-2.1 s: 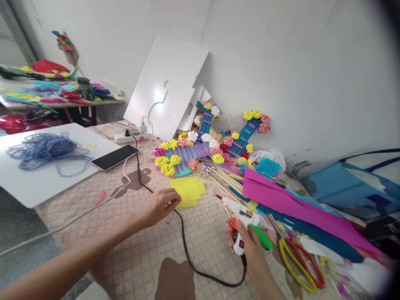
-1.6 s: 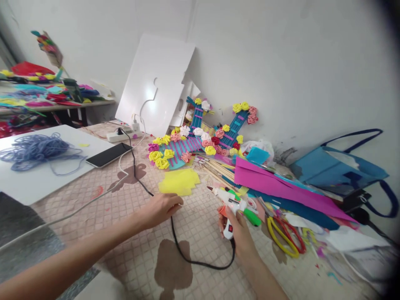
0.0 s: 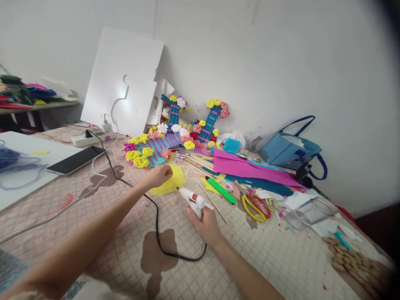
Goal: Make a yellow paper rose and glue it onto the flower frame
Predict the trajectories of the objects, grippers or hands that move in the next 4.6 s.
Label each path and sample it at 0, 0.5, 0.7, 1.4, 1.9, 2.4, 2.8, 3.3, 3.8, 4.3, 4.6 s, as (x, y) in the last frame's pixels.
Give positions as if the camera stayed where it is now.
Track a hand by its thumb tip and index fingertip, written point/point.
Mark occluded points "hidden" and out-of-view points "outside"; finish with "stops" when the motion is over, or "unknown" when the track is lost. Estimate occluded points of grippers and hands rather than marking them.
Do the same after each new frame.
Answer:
white hot glue gun: (196, 203) (206, 197) (205, 196) (208, 198) (206, 198) (207, 199) (206, 199) (206, 201) (205, 200) (206, 190) (193, 170)
left hand: (171, 176)/(172, 178) (174, 182)/(175, 185) (176, 188)/(176, 190) (174, 183)/(174, 186) (167, 179)/(167, 178) (167, 187)/(169, 178) (165, 181)/(168, 176) (172, 176)/(173, 174) (174, 180)/(175, 182) (176, 187)/(177, 189) (175, 188)/(177, 189)
right hand: (190, 209)/(188, 206) (198, 201)/(199, 208) (198, 201)/(200, 210) (199, 201)/(201, 201) (198, 204)/(202, 206) (199, 209)/(202, 207) (202, 212)/(204, 205) (224, 192)/(225, 188) (204, 211)/(204, 206) (203, 199)/(203, 201) (192, 177)/(194, 180)

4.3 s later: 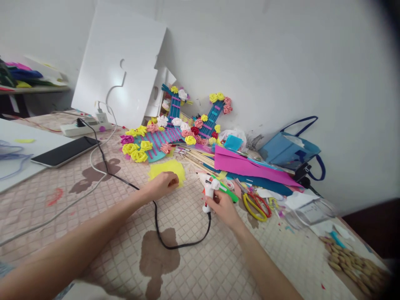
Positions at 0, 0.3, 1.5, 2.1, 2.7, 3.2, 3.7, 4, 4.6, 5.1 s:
white hot glue gun: (208, 188) (195, 167) (191, 165) stops
green utility knife: (226, 190) (226, 190) (226, 190) (237, 182) (244, 184) (240, 184) (240, 182) (229, 184) (229, 192) (229, 192)
left hand: (176, 185)/(178, 187) (175, 185)/(177, 186) (178, 179)/(179, 183) (213, 186)/(216, 186) (216, 180)/(217, 184) (200, 188)/(203, 191) (216, 180)/(216, 184) unknown
right hand: (206, 197)/(205, 200) (193, 174)/(195, 177) (224, 192)/(224, 186) (231, 187)/(229, 185) (240, 188)/(239, 186) (235, 186)/(234, 183) (241, 188)/(240, 185) (231, 191)/(230, 185) (220, 194)/(218, 189) (218, 197)/(215, 191)

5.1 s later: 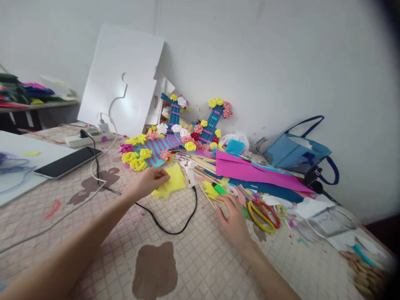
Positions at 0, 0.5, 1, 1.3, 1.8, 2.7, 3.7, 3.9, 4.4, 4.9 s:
yellow crepe paper sheet: (169, 182) (201, 208) (201, 222) (203, 229) (206, 225) (205, 227) (206, 220) (205, 219) (204, 222) (204, 223)
left hand: (171, 180)/(168, 183) (198, 207)/(191, 208) (186, 219)/(196, 209) (189, 241)/(208, 230) (198, 236)/(198, 242) (192, 232)/(201, 231) (192, 231)/(204, 227) (192, 228)/(200, 235) (195, 233)/(198, 239) (195, 238)/(198, 242)
right hand: (219, 206)/(215, 199) (213, 223)/(205, 217) (214, 232)/(206, 229) (212, 234)/(207, 231) (214, 240)/(207, 233) (216, 244)/(212, 245) (215, 235)/(212, 233) (216, 236)/(212, 236) (212, 242)/(211, 243) (211, 243)/(212, 244)

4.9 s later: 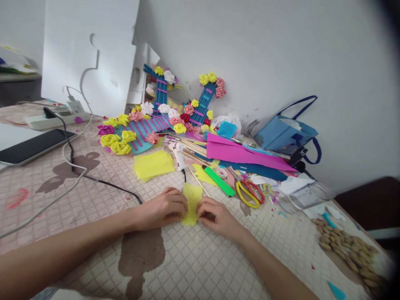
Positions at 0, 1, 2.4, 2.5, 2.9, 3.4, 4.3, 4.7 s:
left hand: (182, 219)/(185, 221) (187, 213)/(186, 216) (186, 213)/(185, 215) (186, 211)/(186, 214) (184, 212)/(185, 214) (184, 212)/(183, 215) (183, 212)/(184, 214) (186, 212)/(188, 214)
right hand: (199, 221)/(199, 223) (196, 219)/(198, 221) (196, 217)/(198, 219) (196, 216)/(198, 218) (196, 216)/(196, 218) (197, 216)/(197, 218) (197, 215)/(196, 217) (197, 216)/(194, 217)

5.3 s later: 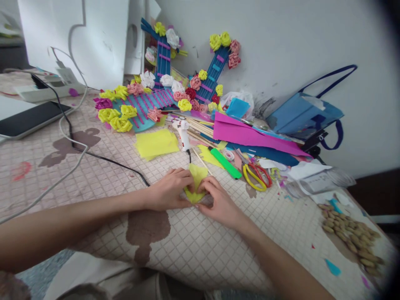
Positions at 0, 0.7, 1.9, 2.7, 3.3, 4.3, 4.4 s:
left hand: (192, 203)/(193, 193) (188, 196)/(188, 199) (190, 192)/(189, 194) (189, 192)/(191, 192) (192, 199)/(191, 195) stops
right hand: (199, 204)/(199, 195) (204, 201)/(204, 201) (201, 197)/(202, 198) (202, 197)/(200, 194) (199, 199)/(199, 197) stops

